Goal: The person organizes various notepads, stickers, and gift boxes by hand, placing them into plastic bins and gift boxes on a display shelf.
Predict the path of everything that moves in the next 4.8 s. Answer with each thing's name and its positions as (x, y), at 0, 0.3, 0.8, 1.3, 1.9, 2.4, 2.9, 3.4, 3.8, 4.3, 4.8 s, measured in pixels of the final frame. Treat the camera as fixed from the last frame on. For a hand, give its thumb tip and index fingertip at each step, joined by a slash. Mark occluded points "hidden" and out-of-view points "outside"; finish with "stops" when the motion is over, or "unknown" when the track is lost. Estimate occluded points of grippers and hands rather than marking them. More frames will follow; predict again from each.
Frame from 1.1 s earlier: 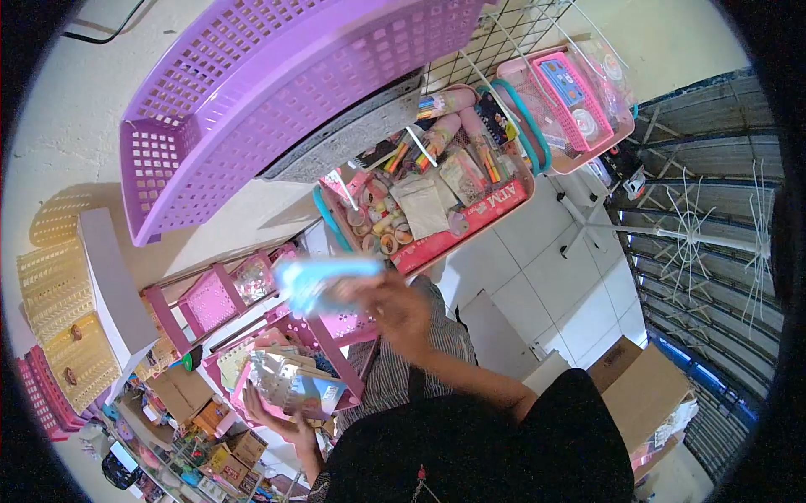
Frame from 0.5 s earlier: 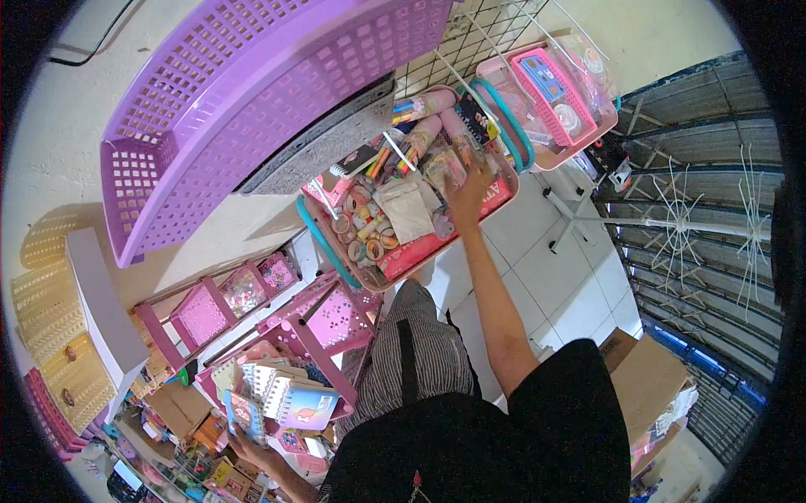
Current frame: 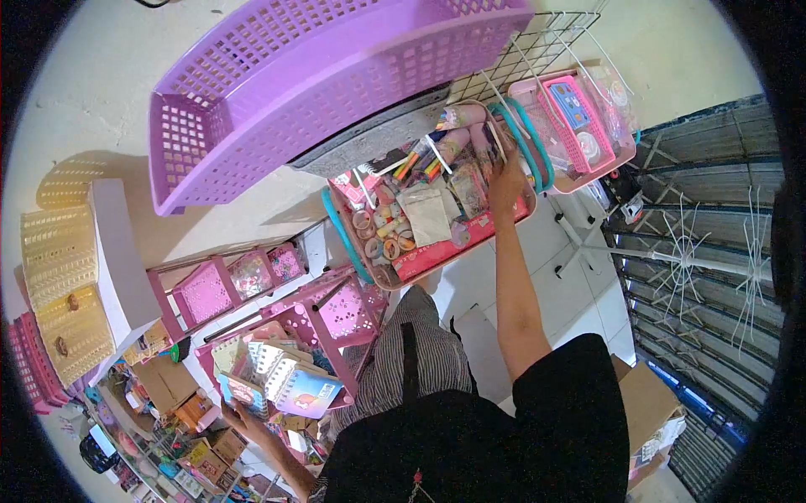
navy and pink notepad bunch: (499, 141) (496, 158) (226, 401) (210, 401) (216, 385) (211, 390) (211, 384) (206, 374) (201, 380) (205, 373) (202, 369)
black spiral notepad: (388, 161) (388, 161) (388, 161) (388, 161) (399, 154) (324, 296) (273, 381) (285, 382) (303, 347) stops
flat beige packet: (426, 216) (426, 216) (426, 216) (426, 216) (426, 216) (426, 216) (426, 216) (426, 216) (426, 216) (427, 216) (410, 222)
left hand: (230, 401)/(223, 397) (230, 401)/(221, 397) (235, 429)/(216, 416) (214, 413)/(201, 401) (213, 398)/(207, 385) (208, 382)/(203, 370) (207, 377)/(204, 362) (191, 373)/(198, 361) (186, 384)/(197, 367) (187, 389)/(190, 373) (190, 392)/(193, 376)
right hand: (498, 158)/(509, 151) (515, 172)/(520, 169) (263, 375)/(267, 356) (257, 304)/(255, 289) (386, 177)/(381, 160) (344, 326)/(327, 304) (305, 432)/(279, 413) (301, 416)/(280, 399) (313, 385)/(314, 357) (407, 248)/(429, 226) (433, 227)/(444, 206)

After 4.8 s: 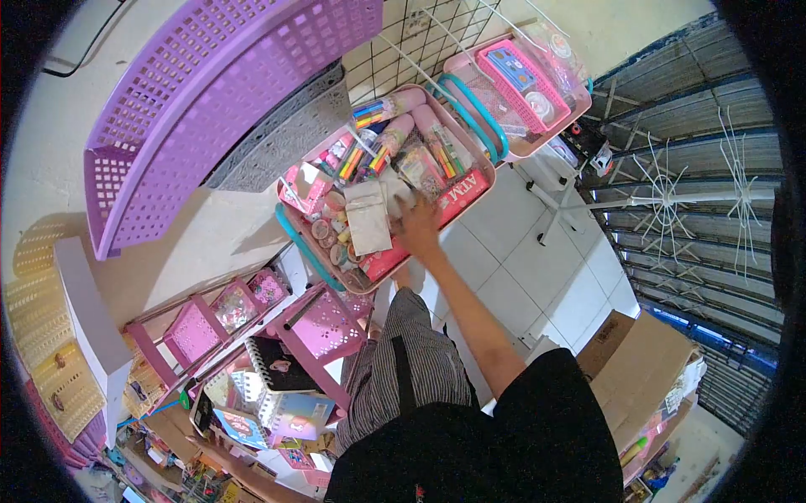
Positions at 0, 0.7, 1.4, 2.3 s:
long purple plastic basket: (214, 107) (214, 107) (203, 72) (214, 491)
left hand: (194, 433)/(195, 417) (192, 447)/(196, 431) (211, 466)/(211, 446) outside
right hand: (392, 221)/(399, 197) (408, 195)/(412, 176) (325, 32)/outside outside

